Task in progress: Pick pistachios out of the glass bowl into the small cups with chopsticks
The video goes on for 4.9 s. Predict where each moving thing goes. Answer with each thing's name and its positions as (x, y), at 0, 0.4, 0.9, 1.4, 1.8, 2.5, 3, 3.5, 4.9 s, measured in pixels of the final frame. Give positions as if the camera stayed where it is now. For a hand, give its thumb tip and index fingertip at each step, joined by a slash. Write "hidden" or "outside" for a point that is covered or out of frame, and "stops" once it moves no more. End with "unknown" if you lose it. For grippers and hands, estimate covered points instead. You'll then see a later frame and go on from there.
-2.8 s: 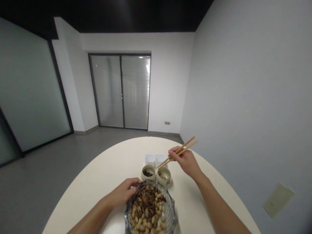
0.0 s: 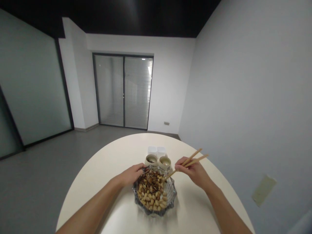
pair of wooden chopsticks: (184, 166) (191, 165) (195, 163) (183, 169) (184, 169) (183, 172) (183, 171) (183, 171) (189, 167)
pistachio: (163, 180) (166, 159) hidden hidden hidden hidden hidden hidden hidden
right hand: (174, 165)/(175, 167) (180, 159)/(180, 161) (184, 158)/(183, 163) (174, 167)/(176, 171) (177, 165)/(178, 169) (176, 167)/(178, 171) (175, 168)/(176, 171) (175, 169)/(175, 173) (184, 161)/(182, 165)

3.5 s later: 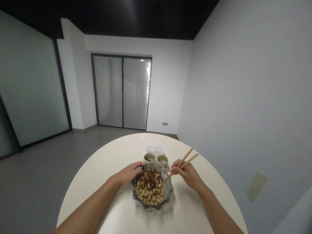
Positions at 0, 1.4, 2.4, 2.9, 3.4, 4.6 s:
pair of wooden chopsticks: (178, 168) (184, 164) (177, 168) (176, 169) (176, 170) (183, 155)
pistachio: hidden hidden hidden hidden (158, 186) (162, 159)
right hand: (170, 166)/(171, 170) (179, 159)/(178, 162) (172, 165)/(171, 169) (171, 166)/(171, 169) (170, 167)/(169, 170) (178, 150)/(177, 154)

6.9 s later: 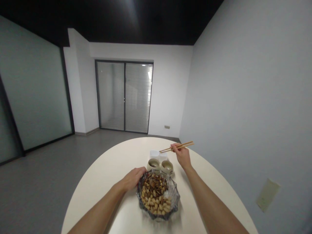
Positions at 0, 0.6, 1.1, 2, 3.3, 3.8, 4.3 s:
pair of wooden chopsticks: (176, 148) (165, 146) (165, 146) (176, 148) (172, 181) (170, 182) (180, 160)
pistachio: hidden hidden hidden hidden (145, 190) (145, 192) (157, 157)
right hand: (171, 144)/(170, 147) (160, 145)/(160, 149) (160, 143)/(160, 146) (172, 143)/(172, 147) (166, 172)/(165, 184) (165, 172)/(163, 184) (176, 151)/(173, 161)

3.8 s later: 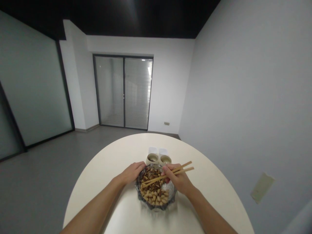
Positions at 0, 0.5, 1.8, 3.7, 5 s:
pair of wooden chopsticks: (168, 175) (179, 155) (171, 171) (174, 156) (181, 165)
pistachio: (143, 185) (156, 152) hidden hidden hidden
right hand: (163, 166)/(161, 178) (174, 146)/(171, 155) (167, 162)/(165, 174) (171, 149)/(168, 155) (175, 157)/(174, 168)

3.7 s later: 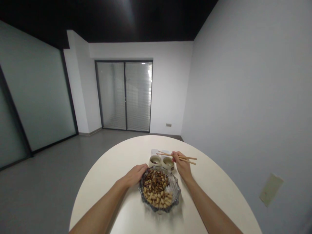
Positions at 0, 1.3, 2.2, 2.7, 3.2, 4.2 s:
pair of wooden chopsticks: (177, 157) (184, 166) (184, 166) (185, 166) (184, 167) (173, 152)
right hand: (173, 151)/(170, 157) (177, 159)/(177, 169) (178, 158)/(178, 168) (178, 158)/(178, 169) (177, 159)/(177, 169) (168, 146)/(168, 154)

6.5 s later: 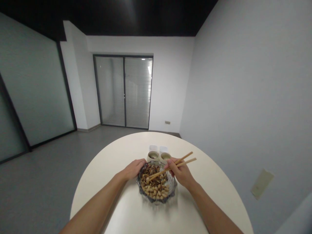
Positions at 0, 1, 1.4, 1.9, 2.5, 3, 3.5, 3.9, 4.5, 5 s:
pair of wooden chopsticks: (171, 168) (171, 148) (181, 149) (180, 166) (177, 167) (177, 167) (180, 165) (192, 156) (194, 156) (177, 167)
pistachio: (148, 179) (155, 148) hidden hidden hidden hidden hidden hidden hidden hidden
pistachio: hidden hidden hidden hidden hidden (159, 186) (160, 183) (167, 158) hidden hidden
right hand: (166, 159)/(165, 170) (167, 142)/(165, 149) (179, 142)/(173, 151) (177, 153)/(175, 167) (172, 157)/(173, 170) (173, 156)/(173, 169) (177, 154)/(175, 166) (191, 148)/(185, 156) (194, 147)/(187, 155) (173, 156)/(172, 170)

